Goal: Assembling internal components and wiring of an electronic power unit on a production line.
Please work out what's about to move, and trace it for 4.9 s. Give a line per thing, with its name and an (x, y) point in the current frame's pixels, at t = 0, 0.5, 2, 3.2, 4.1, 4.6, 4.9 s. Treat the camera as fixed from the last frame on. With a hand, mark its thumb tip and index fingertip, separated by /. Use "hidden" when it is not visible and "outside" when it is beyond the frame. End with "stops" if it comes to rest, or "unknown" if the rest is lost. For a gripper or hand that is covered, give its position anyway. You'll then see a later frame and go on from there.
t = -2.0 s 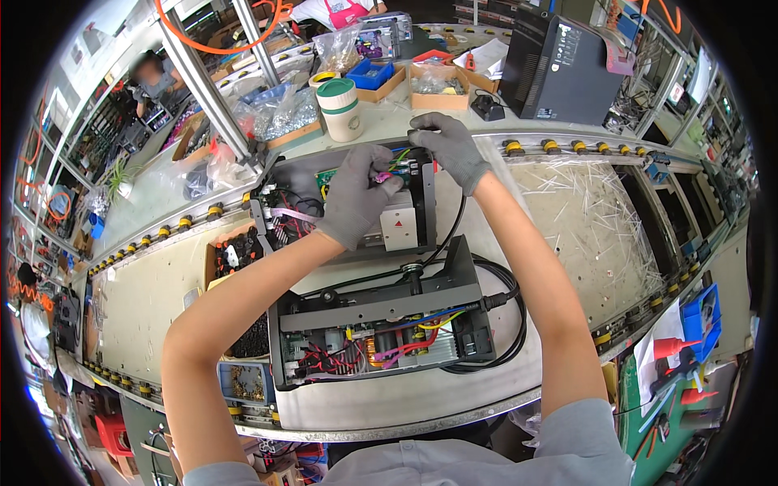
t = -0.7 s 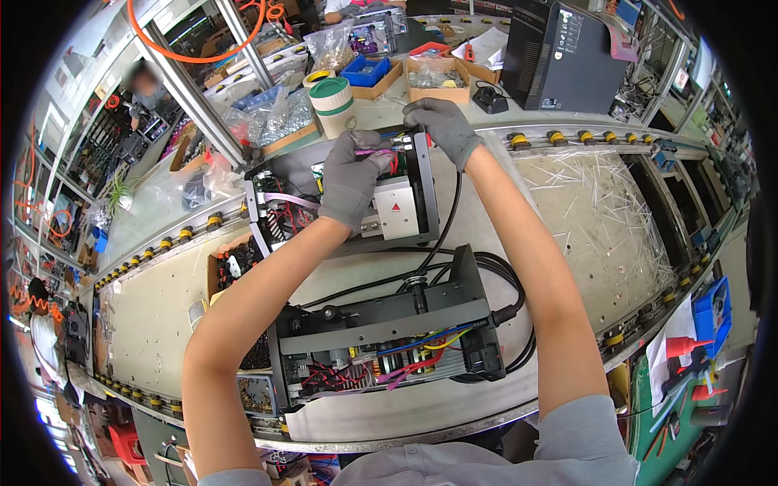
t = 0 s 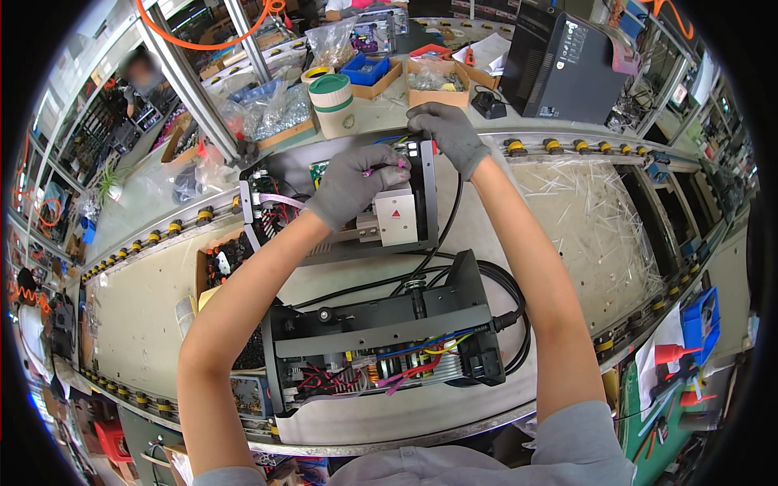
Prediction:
red wires with pink connectors: (391, 165) (399, 152) (408, 163) (395, 181) (399, 164) (406, 173) (411, 174)
left hand: (404, 177)/(405, 167) (397, 166)/(395, 157) (394, 167)/(395, 164) (377, 179)/(377, 162) (392, 175)/(396, 164) stops

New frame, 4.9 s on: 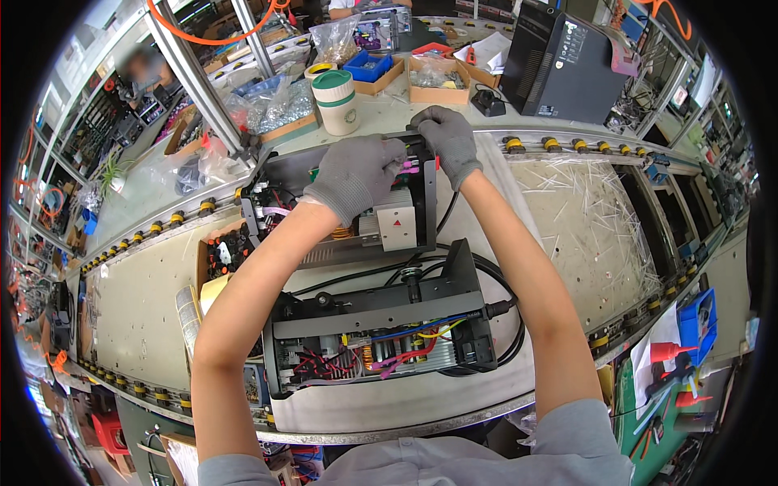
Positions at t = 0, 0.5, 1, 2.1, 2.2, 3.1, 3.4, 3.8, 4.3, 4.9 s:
red wires with pink connectors: (408, 166) (415, 167) (400, 224) stops
left hand: (392, 162)/(392, 159) (405, 170)/(401, 162) (357, 347)/(366, 325) (424, 345)/(428, 339) (432, 350)/(435, 346) (439, 358)/(444, 355) (451, 361)/(450, 360) (446, 357)/(451, 356) (432, 351)/(426, 335) (439, 362)/(439, 354)
right hand: (418, 122)/(415, 124) (418, 125)/(416, 125) (443, 148)/(434, 139) (511, 308)/(505, 287) (503, 299)/(495, 284) (494, 286)/(491, 273) (495, 282)/(491, 272) (496, 284)/(491, 273) (490, 284)/(485, 275) (490, 289)/(485, 278)

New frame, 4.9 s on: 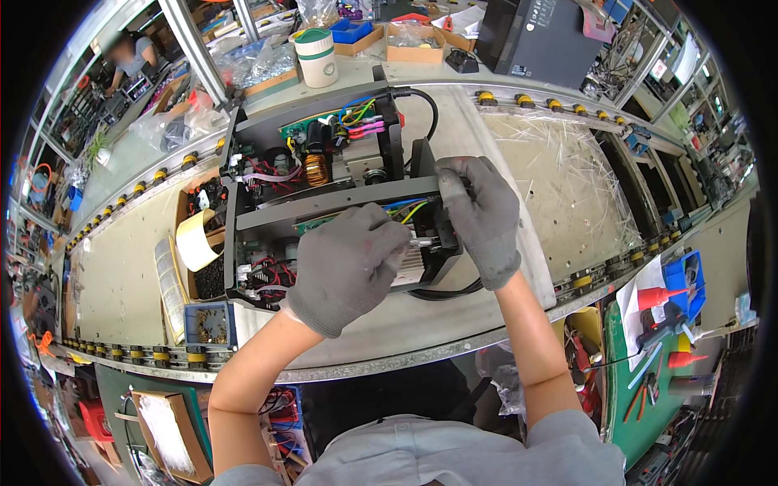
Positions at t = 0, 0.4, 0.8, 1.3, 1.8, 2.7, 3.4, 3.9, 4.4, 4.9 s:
red wires with pink connectors: hidden hidden hidden hidden (367, 259) (408, 265) (420, 257) (418, 254) (425, 251) (418, 256)
left hand: (402, 248)/(402, 240) (400, 245)/(398, 240) (400, 249)/(398, 241) (408, 245)/(407, 238) (366, 286)/(347, 258) (412, 274)/(410, 266) (409, 268)/(414, 254) (406, 263)/(411, 251) (408, 259)/(411, 248) (400, 266)/(401, 245)

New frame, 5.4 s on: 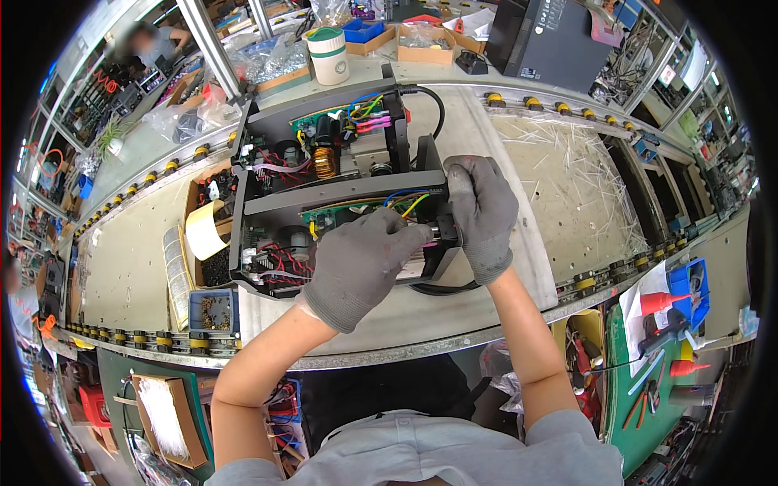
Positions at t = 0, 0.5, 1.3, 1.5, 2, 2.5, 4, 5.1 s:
white cable tie: hidden hidden hidden hidden hidden hidden (143, 405) (353, 255)
left hand: (406, 247)/(413, 235) (412, 249)/(412, 241) (387, 279)/(380, 264) (221, 274)/(218, 265) (229, 178)/(230, 176) (239, 180)/(238, 169) (142, 397)/(139, 398) (292, 326)/(283, 314)
right hand: (460, 185)/(455, 166) (456, 175)/(454, 166) (476, 181)/(470, 170) (484, 184)/(478, 176) (496, 174)/(494, 180) (499, 174)/(495, 184) (480, 168)/(482, 161) (399, 229)/(401, 205)

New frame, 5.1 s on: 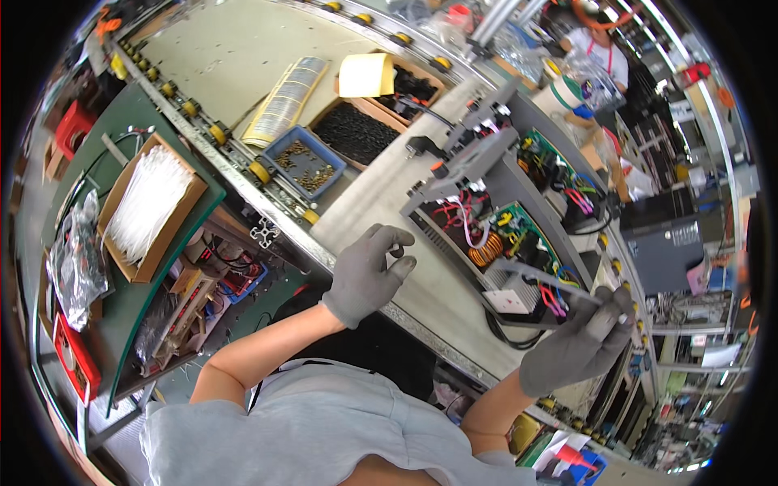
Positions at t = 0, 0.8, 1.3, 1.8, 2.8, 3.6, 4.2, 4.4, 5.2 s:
white cable tie: (553, 281) (508, 217) (506, 215) (500, 218) (484, 226) (441, 227) stops
white cable tie: hidden hidden hidden hidden (461, 230) (385, 214) (422, 234) (427, 236) hidden
left hand: (405, 258)/(407, 241) (437, 219)/(440, 214) (434, 215)/(430, 218) (437, 223)/(430, 223) (477, 239)/(478, 222) (405, 225)/(400, 222) (427, 243)/(424, 231) (427, 241)/(423, 231) (421, 223)/(420, 219)
right hand: (608, 305)/(608, 291) (537, 220)/(541, 215) (530, 221)/(539, 216) (523, 219)/(531, 214) (507, 229)/(510, 220) (492, 218)/(490, 205) (481, 205)/(481, 203) (479, 201)/(479, 197) (476, 207)/(476, 210)

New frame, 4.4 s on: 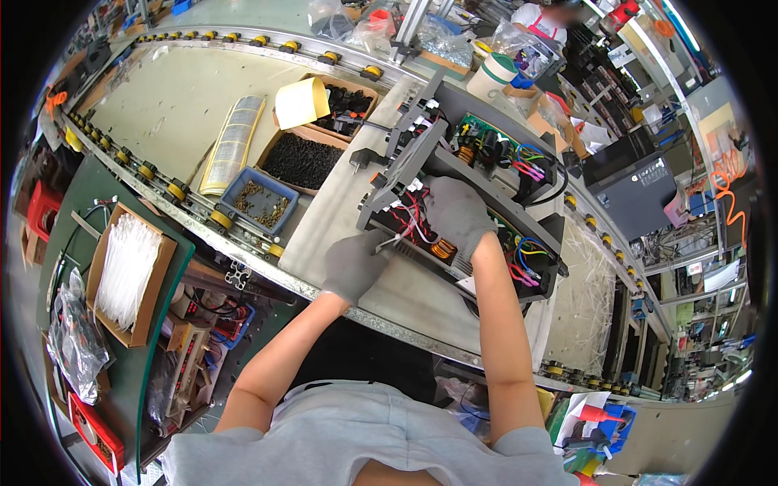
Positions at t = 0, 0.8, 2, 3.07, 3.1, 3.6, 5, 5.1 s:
white cable tie: (405, 228) (405, 228) (414, 227) (431, 219) (431, 219) (429, 220) hidden hidden
white cable tie: (388, 243) hidden hidden (407, 219) (407, 219) (406, 218) (430, 192) (440, 171)
left hand: (388, 248)/(383, 239) (378, 232)/(376, 229) (396, 244)/(393, 235) (419, 234)/(414, 223) (419, 233)/(414, 223) (422, 234)/(415, 224) (429, 209)/(430, 176) (444, 199)/(452, 158)
right hand: (428, 197)/(429, 193) (428, 203)/(429, 206) (451, 239)/(451, 229) (449, 221)/(441, 201) (448, 220)/(441, 201) (445, 222)/(440, 202) (451, 199)/(446, 169) (452, 178)/(446, 154)

